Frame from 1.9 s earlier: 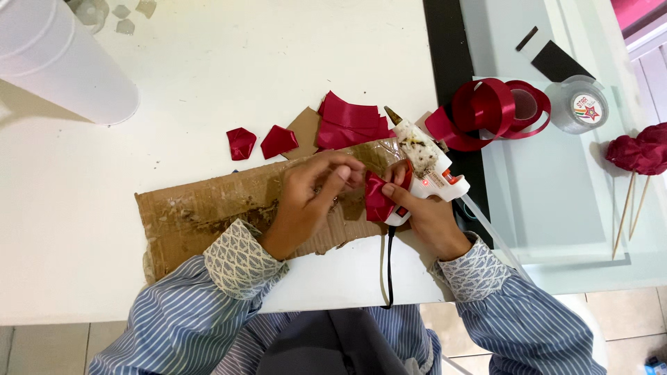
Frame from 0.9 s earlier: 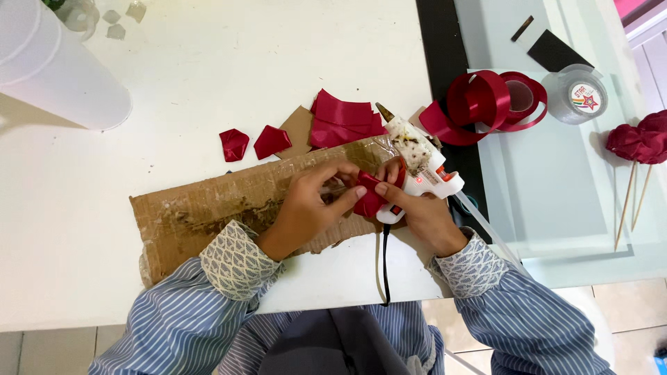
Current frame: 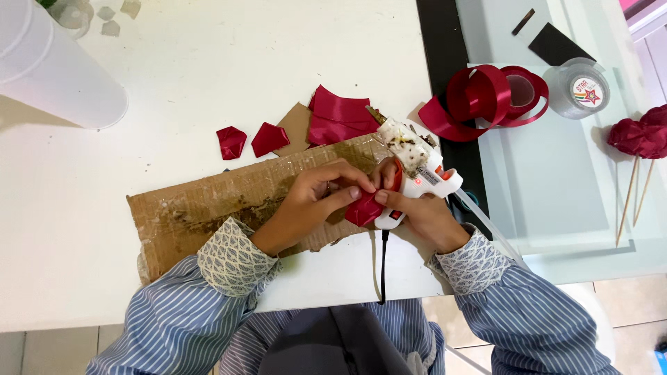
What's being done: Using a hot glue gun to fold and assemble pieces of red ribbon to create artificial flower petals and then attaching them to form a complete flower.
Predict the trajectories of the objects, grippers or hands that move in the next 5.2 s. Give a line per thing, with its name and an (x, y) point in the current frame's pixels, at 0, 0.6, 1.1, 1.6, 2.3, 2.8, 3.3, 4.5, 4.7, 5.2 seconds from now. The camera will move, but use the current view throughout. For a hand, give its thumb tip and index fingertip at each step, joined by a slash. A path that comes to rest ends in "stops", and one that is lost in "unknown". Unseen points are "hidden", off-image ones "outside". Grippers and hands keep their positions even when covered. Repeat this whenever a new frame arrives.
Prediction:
left hand: (365, 190)/(374, 187) (364, 184)/(372, 180) (371, 199)/(370, 183) (366, 195)/(369, 182) (363, 190)/(369, 177) (363, 192)/(369, 175) (365, 195)/(370, 176) (360, 189)/(371, 175) (361, 186)/(369, 176) (346, 165)/(344, 165)

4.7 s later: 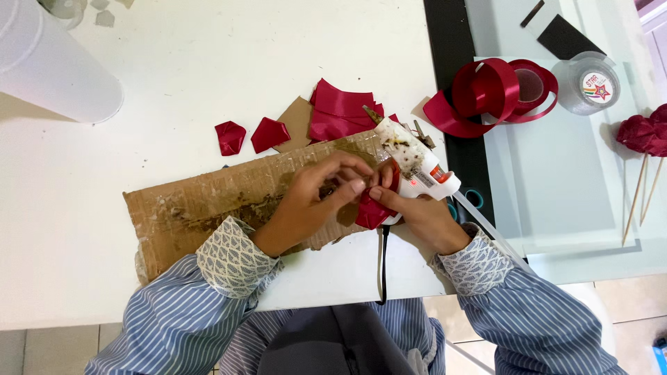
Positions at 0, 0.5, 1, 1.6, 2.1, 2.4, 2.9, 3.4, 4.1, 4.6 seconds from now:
folded red ribbon petal: (372, 210) (373, 208) (370, 208) (368, 207) (369, 207) (370, 207) (369, 206) (371, 204) (371, 195) (371, 195)
left hand: (364, 184)/(372, 174) (349, 163)/(347, 163) (364, 186)/(361, 184) (364, 190)/(360, 191) (362, 194)/(359, 192) (354, 188)/(354, 191) (302, 131)/(313, 136) (272, 119)/(287, 146) (337, 169)/(336, 182) (362, 182)/(355, 177)
right hand: (362, 189)/(375, 187) (365, 185)/(376, 183) (364, 189)/(377, 183) (361, 191)/(374, 187) (361, 191)/(374, 186) (362, 190)/(376, 187) (362, 189)/(372, 184) (369, 186)/(381, 181) (374, 180)/(387, 176) (374, 181)/(387, 176)

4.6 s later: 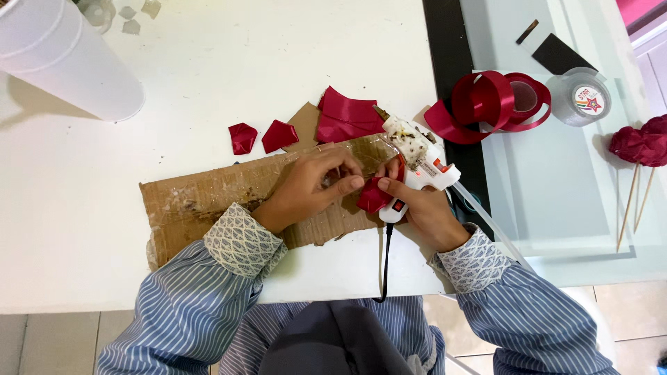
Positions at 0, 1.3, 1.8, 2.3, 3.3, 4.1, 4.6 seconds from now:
folded red ribbon petal: (373, 195) (373, 200) (371, 198) (359, 173) hidden (283, 110) (283, 110)
red ribbon strip: hidden hidden hidden hidden hidden (359, 180) (367, 169)
left hand: (365, 180)/(358, 176) (364, 189)/(361, 191) (363, 182)/(365, 190) (347, 161)/(348, 160) (339, 106)/(324, 88) (350, 171)/(351, 171) (351, 159)/(353, 165)
right hand: (376, 181)/(388, 178) (369, 186)/(383, 182) (372, 183)/(384, 179) (378, 176)/(388, 179) (385, 167)/(390, 172) (400, 159)/(385, 158) (385, 178)/(388, 180)

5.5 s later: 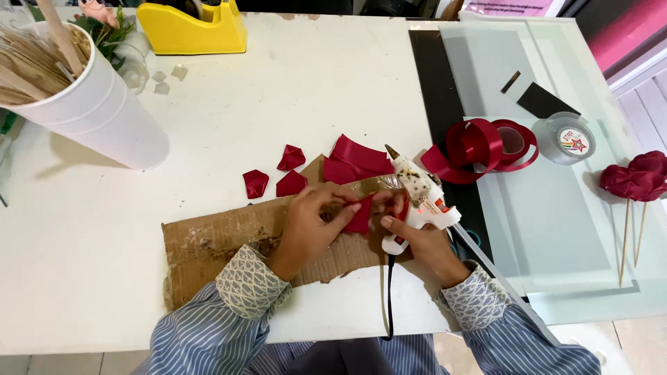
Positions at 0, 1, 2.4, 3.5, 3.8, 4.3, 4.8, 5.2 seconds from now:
white hot glue gun: (422, 198) (426, 196) (413, 219) (411, 220) (410, 220) (411, 217) (428, 197) (414, 206)
red ribbon strip: (357, 214) (354, 214) (319, 194) (319, 197) (319, 197) (320, 197) (356, 223) (364, 236)
left hand: (357, 208)/(359, 203) (362, 215)/(361, 217) (336, 189)/(320, 186) (336, 190)/(320, 189) (337, 190)/(320, 189) (338, 192)/(321, 191) (361, 215)/(352, 204) (371, 229)/(367, 222)
right hand: (379, 216)/(392, 211) (389, 215)/(401, 214) (394, 238)/(388, 249) (390, 236)/(397, 255) (389, 234)/(399, 258) (388, 234)/(398, 256) (405, 217)/(403, 217) (386, 243)/(387, 231)

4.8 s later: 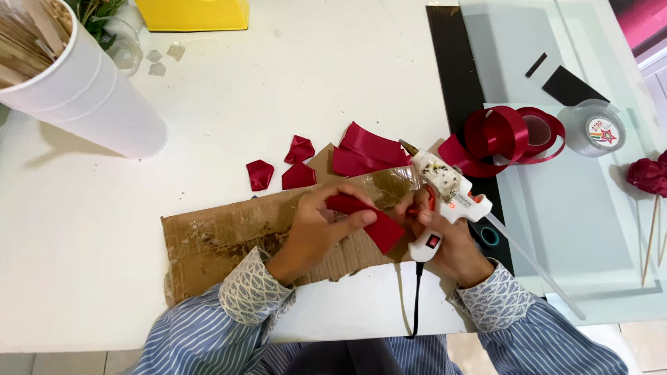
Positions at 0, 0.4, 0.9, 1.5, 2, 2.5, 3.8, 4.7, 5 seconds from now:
white hot glue gun: (446, 192) (431, 200) (426, 204) (426, 202) (423, 203) (423, 206) (418, 211) (430, 201) (430, 202)
red ribbon strip: (368, 219) (376, 233) (370, 229) (365, 235) (366, 238) (366, 238) (368, 232) (361, 229) (361, 231)
left hand: (373, 211)/(364, 198) (384, 226)/(380, 219) (380, 217)/(382, 212) (286, 168)/(300, 169) (379, 224)/(387, 213) (374, 218)/(387, 221) (385, 230)/(391, 215) (382, 230)/(384, 215) (382, 226)/(381, 219)
right hand: (420, 212)/(417, 212) (399, 240)/(400, 227) (390, 249)/(399, 236) (392, 229)/(403, 229) (388, 232)/(398, 235) (383, 241)/(394, 239) (385, 249)/(391, 246) (391, 233)/(402, 225) (386, 231)/(396, 225)

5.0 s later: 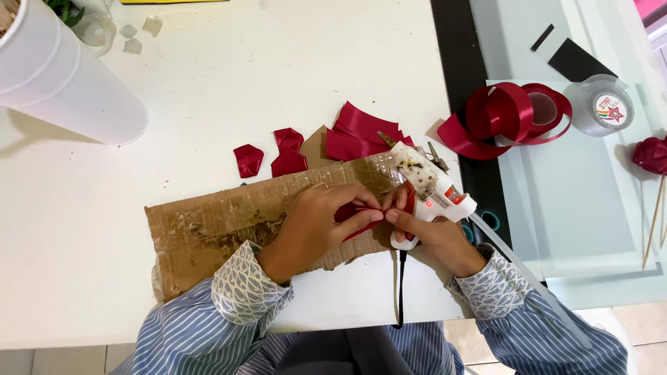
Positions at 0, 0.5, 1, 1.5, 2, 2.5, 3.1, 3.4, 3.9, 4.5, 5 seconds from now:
white hot glue gun: (429, 186) (429, 187) (430, 203) (422, 204) (422, 205) (423, 205) (424, 205) (423, 206) (440, 198) (428, 190) (424, 193)
red ribbon strip: (357, 218) (357, 219) (326, 190) (330, 197) (331, 198) (330, 199) (331, 199) (330, 199) (336, 208) (361, 239) (360, 224)
left hand: (379, 213)/(378, 206) (378, 212)/(376, 206) (340, 164)/(339, 161) (341, 170)/(340, 169) (343, 172)/(341, 169) (344, 174)/(342, 170) (343, 172)/(342, 168) (344, 176)/(342, 171) (355, 181)/(353, 177) (388, 236)/(388, 225) (385, 230)/(386, 213)
right hand: (383, 218)/(393, 211) (378, 213)/(389, 206) (407, 217)/(400, 231) (397, 220)/(395, 240) (397, 219)/(402, 241) (399, 218)/(405, 243) (399, 219)/(405, 243) (400, 222)/(406, 245) (415, 208)/(412, 227) (387, 222)/(400, 214) (389, 227)/(395, 218)

